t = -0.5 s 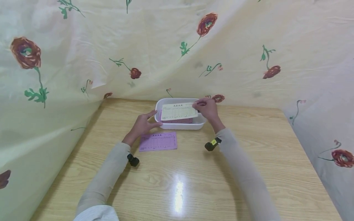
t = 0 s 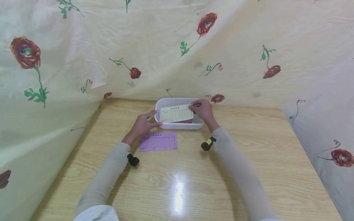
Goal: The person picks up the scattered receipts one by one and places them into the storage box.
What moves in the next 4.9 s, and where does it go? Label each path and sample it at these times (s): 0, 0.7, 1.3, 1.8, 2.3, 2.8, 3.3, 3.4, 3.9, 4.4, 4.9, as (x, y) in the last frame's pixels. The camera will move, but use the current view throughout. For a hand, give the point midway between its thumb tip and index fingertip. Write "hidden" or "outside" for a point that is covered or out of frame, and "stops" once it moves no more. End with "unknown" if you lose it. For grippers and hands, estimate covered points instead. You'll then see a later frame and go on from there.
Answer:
right hand: (196, 106) (195, 105) (193, 104) (186, 119) (182, 131) (181, 135) (179, 135) stops

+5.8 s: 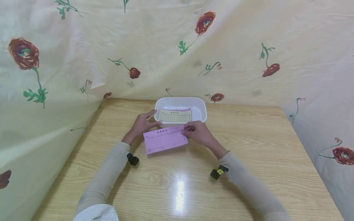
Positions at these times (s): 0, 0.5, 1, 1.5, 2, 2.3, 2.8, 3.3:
purple receipt: (165, 140) (170, 128) (174, 117) (179, 106) (178, 105) (177, 107) (175, 112) (175, 116)
right hand: (187, 132) (193, 121) (197, 111) (202, 103) (200, 102) (197, 104) stops

